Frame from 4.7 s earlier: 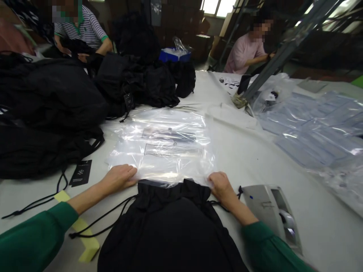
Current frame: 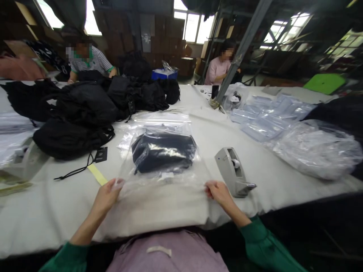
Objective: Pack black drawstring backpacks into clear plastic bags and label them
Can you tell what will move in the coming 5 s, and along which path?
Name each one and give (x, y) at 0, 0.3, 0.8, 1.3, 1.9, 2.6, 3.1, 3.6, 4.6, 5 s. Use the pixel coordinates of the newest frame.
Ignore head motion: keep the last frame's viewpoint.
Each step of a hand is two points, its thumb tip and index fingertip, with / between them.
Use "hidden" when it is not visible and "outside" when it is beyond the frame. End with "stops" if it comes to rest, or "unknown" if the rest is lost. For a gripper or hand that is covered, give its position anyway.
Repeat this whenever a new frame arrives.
black drawstring backpack: (164, 153) (163, 163) (163, 157) stops
clear plastic bag: (163, 162) (162, 174) (163, 175) (162, 170) (164, 166) (166, 169) (166, 169) (166, 169) (167, 175) (167, 177)
left hand: (128, 179)/(126, 182) (115, 206)/(115, 211) (166, 216)/(165, 199) (162, 208)/(166, 202) (158, 196)/(162, 191) (128, 193)/(131, 193) unknown
right hand: (205, 176)/(203, 184) (204, 201)/(207, 217) (165, 196)/(162, 190) (171, 194)/(169, 189) (162, 188)/(166, 182) unknown

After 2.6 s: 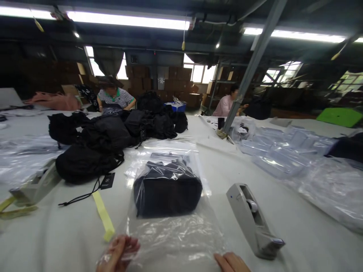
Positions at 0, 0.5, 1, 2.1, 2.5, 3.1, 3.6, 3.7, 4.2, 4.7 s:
clear plastic bag: (168, 208) (169, 208) (169, 208) (170, 216) (169, 218) (170, 210) stops

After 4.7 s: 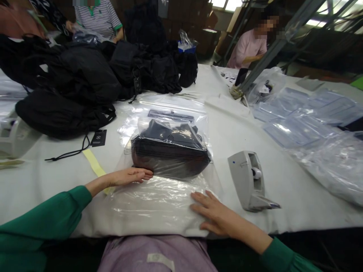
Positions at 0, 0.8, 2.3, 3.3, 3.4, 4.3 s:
black drawstring backpack: (170, 152) (170, 152) (169, 153) (161, 149) (158, 149) (157, 148)
clear plastic bag: (169, 174) (172, 156) (173, 150) (171, 150) (169, 151) (168, 153)
left hand: (146, 173)/(154, 173) (128, 187)/(134, 167) (181, 153)/(182, 141) (170, 151)/(176, 145) (168, 151)/(175, 144) (168, 150)/(172, 144)
right hand: (201, 225)/(193, 206) (220, 182)/(213, 181) (216, 151)/(214, 158) (318, 194)/(298, 191) (312, 205)/(297, 205) (281, 224)/(269, 225)

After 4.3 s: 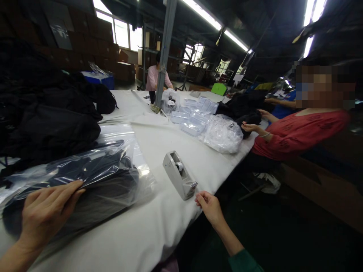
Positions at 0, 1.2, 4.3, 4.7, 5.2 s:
black drawstring backpack: (74, 195) (72, 194) (76, 194) (58, 205) (57, 203)
clear plastic bag: (78, 195) (66, 195) (70, 197) (46, 211) (47, 207)
piece of clear tape: (196, 193) (97, 175) hidden hidden hidden
piece of clear tape: hidden hidden (169, 185) (10, 199) (22, 192)
left hand: (79, 191)/(79, 182) (79, 185)/(78, 181) (27, 205)/(27, 185) (17, 207)/(22, 187) (30, 203)/(25, 187)
right hand: (195, 192)/(194, 197) (106, 178)/(109, 177) (172, 188)/(173, 187) (21, 214)/(34, 209) (25, 201)/(41, 196)

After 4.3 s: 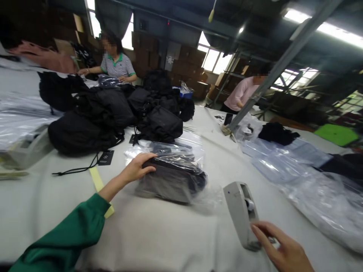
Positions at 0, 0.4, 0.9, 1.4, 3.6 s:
black drawstring backpack: (170, 175) (167, 176) (166, 175) (171, 172) (162, 193)
clear plastic bag: (171, 175) (167, 176) (167, 175) (171, 172) (162, 196)
piece of clear tape: (251, 224) (156, 159) (156, 158) hidden hidden
left hand: (155, 166)/(158, 155) (152, 164)/(157, 155) (155, 166)/(157, 156) (153, 168)/(157, 157) (159, 221)/(170, 199)
right hand: (259, 232)/(255, 231) (158, 170)/(161, 171) (156, 163)/(161, 165) (163, 147)/(164, 145) (194, 201)/(187, 177)

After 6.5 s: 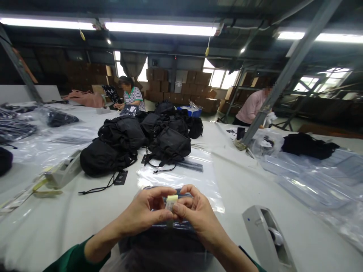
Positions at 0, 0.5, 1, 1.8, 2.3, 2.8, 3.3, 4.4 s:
black drawstring backpack: (164, 230) (164, 230) (164, 230) (164, 230) (164, 230) (164, 230) (169, 221) (170, 218)
clear plastic bag: (164, 234) (164, 234) (164, 234) (164, 234) (164, 234) (164, 234) (169, 224) (170, 221)
yellow label backing strip: (172, 199) (174, 192) (162, 212) (153, 209) hidden hidden hidden hidden
white barcode label: (170, 206) (173, 201) (177, 209) (173, 204) (197, 183) (185, 187) (173, 185) (173, 190)
left hand: (172, 213)/(174, 193) (171, 199)/(167, 210) (166, 191)/(159, 212) (158, 202)/(151, 215) unknown
right hand: (174, 203)/(180, 195) (173, 204)/(171, 200) (179, 203)/(180, 210) (180, 198)/(185, 213) (202, 182)/(199, 186) (187, 191)/(187, 189) (176, 183)/(180, 188) (176, 193)/(179, 194)

